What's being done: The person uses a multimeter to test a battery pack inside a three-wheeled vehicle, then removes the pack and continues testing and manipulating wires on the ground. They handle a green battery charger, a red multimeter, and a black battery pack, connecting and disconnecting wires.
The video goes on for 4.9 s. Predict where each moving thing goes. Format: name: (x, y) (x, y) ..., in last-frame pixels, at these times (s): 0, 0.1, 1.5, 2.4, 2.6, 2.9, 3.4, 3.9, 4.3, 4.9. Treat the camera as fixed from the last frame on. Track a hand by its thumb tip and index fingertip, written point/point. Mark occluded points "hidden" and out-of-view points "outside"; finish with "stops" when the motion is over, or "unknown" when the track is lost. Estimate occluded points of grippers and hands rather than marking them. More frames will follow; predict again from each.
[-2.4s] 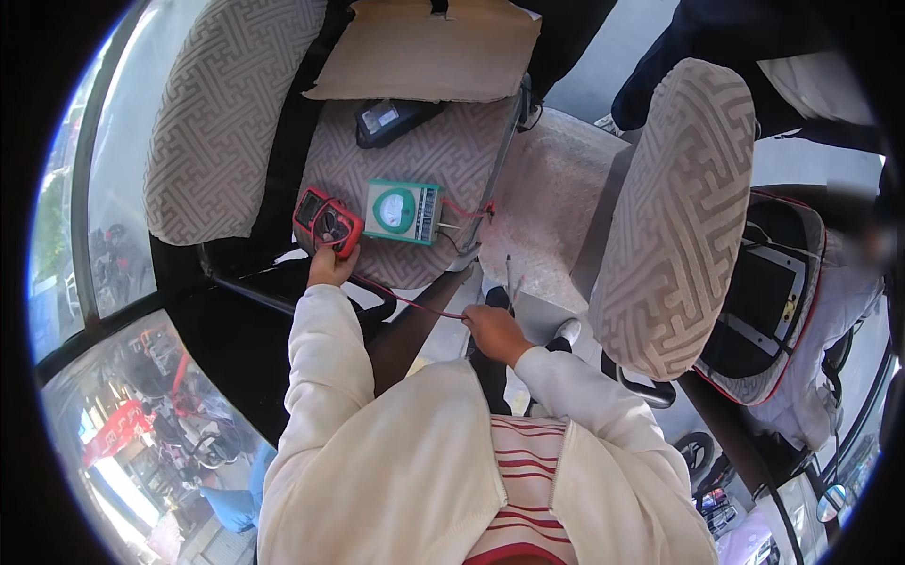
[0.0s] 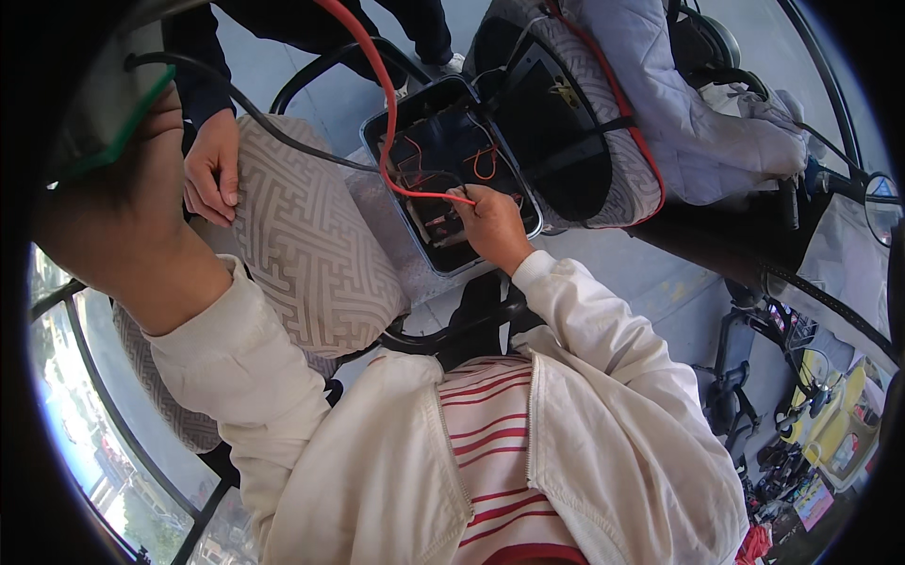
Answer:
green and white battery tester: (102, 99) (180, 63) (405, 224) (399, 221) (399, 221) (402, 220) (401, 220) (383, 191) (396, 175) (441, 154)
red test probe with lead: (464, 201) (459, 197) (529, 219) (520, 220) (518, 221) (518, 221) (513, 218) (517, 209) (515, 198) (512, 212)
right hand: (452, 193)/(459, 203) (444, 194)/(452, 206) (522, 222)/(521, 221) (518, 218)/(523, 204) (516, 219)/(521, 206) (519, 220)/(523, 208) (519, 215)/(522, 203) (517, 207)/(521, 195) (509, 200)/(512, 186) (509, 212)/(510, 197)

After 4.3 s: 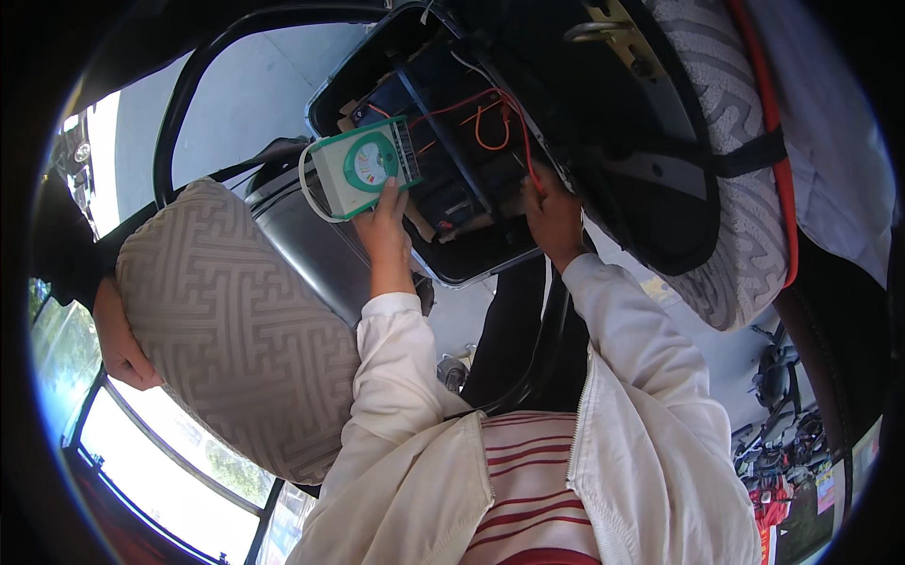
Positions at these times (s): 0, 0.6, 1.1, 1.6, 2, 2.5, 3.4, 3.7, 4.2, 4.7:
green and white battery tester: (363, 167) (423, 117) (436, 119) (446, 123) (453, 122) (454, 127) (443, 128) (443, 127) (357, 152) (342, 181)
red test probe with lead: (536, 181) (534, 200) (537, 206) (456, 212) (381, 199) (382, 197) (374, 189) (374, 187) (444, 224) (517, 155)
left hand: (392, 180)/(371, 170) (444, 141)/(429, 121) (458, 144)/(442, 123) (469, 142)/(453, 126) (477, 144)/(465, 132) (476, 150)/(459, 135) (469, 147)/(453, 134) (471, 151)/(453, 138) (385, 164)/(374, 154) (368, 187)/(347, 185)
right hand: (528, 184)/(531, 162) (529, 201)/(530, 176) (525, 203)/(528, 179) (440, 218)/(436, 197) (392, 216)/(390, 201) (396, 208)/(396, 190) (388, 203)/(390, 191) (391, 204)/(392, 194) (430, 225)/(414, 201) (512, 162)/(507, 145)

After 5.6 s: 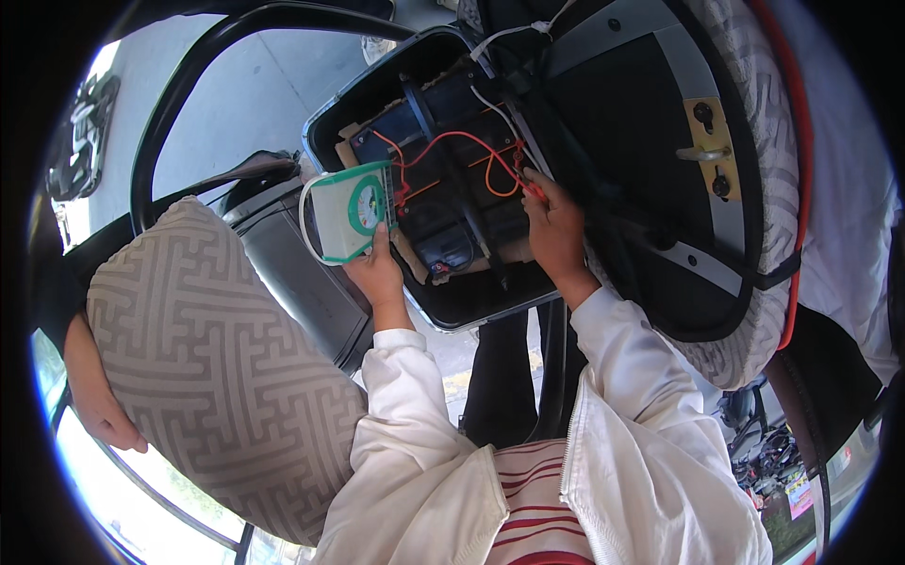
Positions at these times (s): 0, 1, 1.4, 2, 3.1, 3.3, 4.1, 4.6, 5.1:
green and white battery tester: (353, 212) (354, 202) (351, 203) (343, 199) (338, 200) (335, 202) (340, 203) (332, 210) (327, 197)
red test probe with lead: (534, 191) (516, 167) (508, 162) (501, 153) (494, 145) (494, 147) (499, 152) (468, 152) (511, 149)
left hand: (381, 222)/(364, 217) (377, 220)/(359, 207) (374, 221)/(355, 209) (371, 219)/(339, 207) (371, 212)/(336, 208) (371, 214)/(327, 211) (373, 216)/(336, 208) (369, 219)/(347, 216) (363, 205)/(344, 197)
right hand: (527, 192)/(528, 169) (513, 166)/(519, 148) (509, 161)/(513, 146) (505, 152)/(510, 154) (498, 146)/(501, 150) (503, 150)/(500, 148) (501, 150)/(506, 151) (464, 131)/(467, 112) (490, 154)/(490, 151)

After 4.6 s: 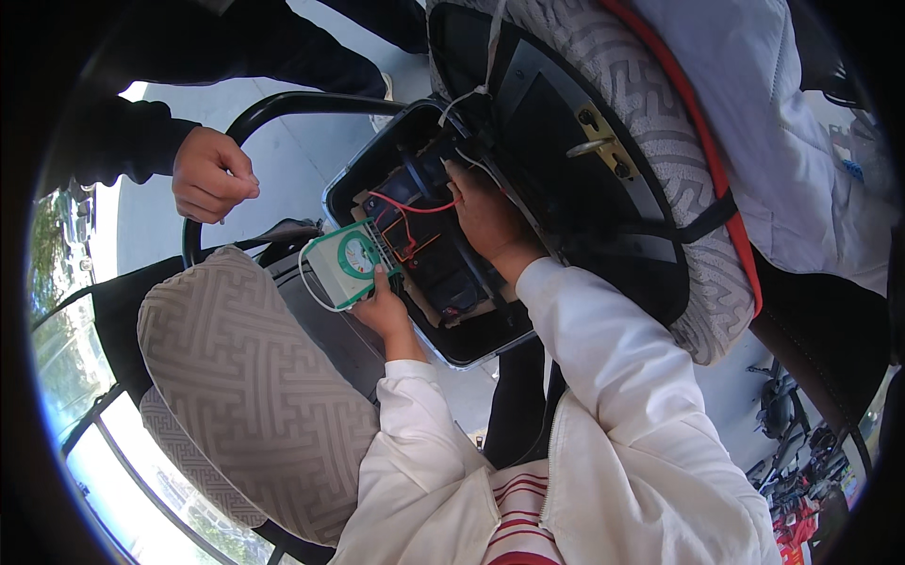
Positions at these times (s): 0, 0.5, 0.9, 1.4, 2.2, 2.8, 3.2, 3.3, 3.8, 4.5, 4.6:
green and white battery tester: (351, 263) (345, 250) (343, 236) (391, 161) (405, 153) stops
red test probe with lead: (455, 202) (494, 196) (502, 216) (530, 245) (488, 186) (486, 227) (395, 222) (392, 219) (389, 216) (373, 208) (373, 208)
left hand: (383, 269)/(365, 268) (375, 255)/(359, 250) (373, 243)/(361, 237) (407, 180)/(392, 167) (414, 172)/(395, 160) (390, 168)/(374, 161) (387, 167)/(374, 159) (385, 166)/(374, 159) (383, 166)/(372, 164) (373, 176)/(368, 166) (372, 177)/(368, 165)
right hand: (449, 184)/(450, 168) (477, 202)/(478, 200) (501, 220)/(496, 205) (522, 250)/(517, 232) (473, 191)/(468, 175) (478, 223)/(466, 217) (389, 223)/(386, 208) (385, 221)/(384, 206) (382, 219)/(382, 207) (371, 217)/(374, 216) (371, 217)/(374, 216)

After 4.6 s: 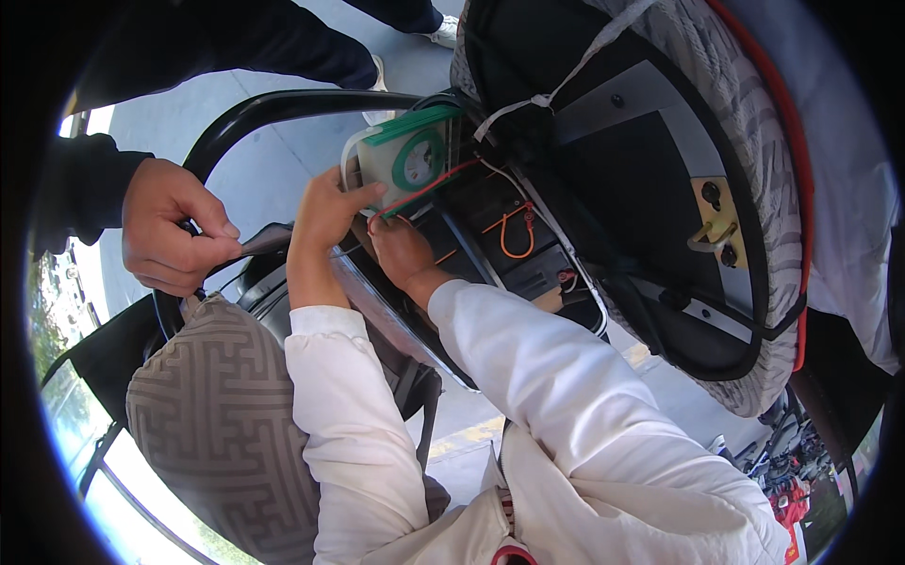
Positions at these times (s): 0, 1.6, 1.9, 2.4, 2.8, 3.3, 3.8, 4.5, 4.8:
red multimeter: hidden hidden (317, 491) (317, 491) (317, 491) (317, 491) (320, 442) (317, 453) (338, 561)
green and white battery tester: (407, 158) (334, 327) (282, 548) outside outside (722, 537) (703, 532) (649, 536) (654, 536)
red test probe with lead: (373, 220) (593, 356) (626, 371) (824, 478) outside outside (663, 560) hidden hidden
left hand: (374, 190)/(367, 173) (319, 354)/(260, 302) outside/(218, 518) outside outside (308, 536)/(317, 527) (328, 438)/(336, 444) (310, 463)/(315, 447) outside/(337, 558)
right hand: (372, 232)/(375, 230) (575, 367)/(572, 353) (611, 377)/(605, 367) (823, 481)/(816, 466) unknown

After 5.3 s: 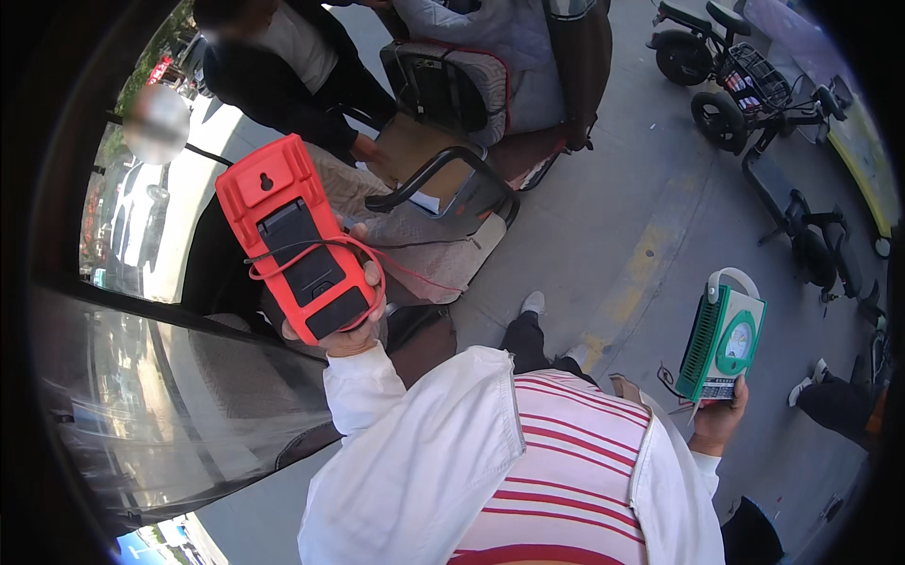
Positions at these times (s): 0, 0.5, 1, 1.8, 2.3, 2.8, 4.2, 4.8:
red multimeter: (297, 240) (602, 86) (766, 186) (817, 379) (810, 315) (729, 261) (764, 313) (772, 290)
green and white battery tester: (723, 342) (735, 375) (663, 484) (685, 552) (771, 493) (836, 375) stops
red test probe with lead: hidden (696, 426) (604, 490) (639, 552) (729, 508) (805, 415) (815, 417) (815, 418)
left hand: (283, 333)/(334, 216) (531, 96)/(613, 106) (714, 138)/(757, 191) (795, 395)/(805, 348) (797, 344)/(787, 297) (731, 304)/(695, 249) (762, 351)/(730, 303) (773, 325)/(745, 277)
right hand: (744, 381)/(729, 358) (730, 422)/(713, 408) (628, 513)/(637, 494) outside/(665, 556) (758, 519)/(758, 499) (837, 407)/(826, 391) (841, 403)/(832, 391) (843, 406)/(834, 395)

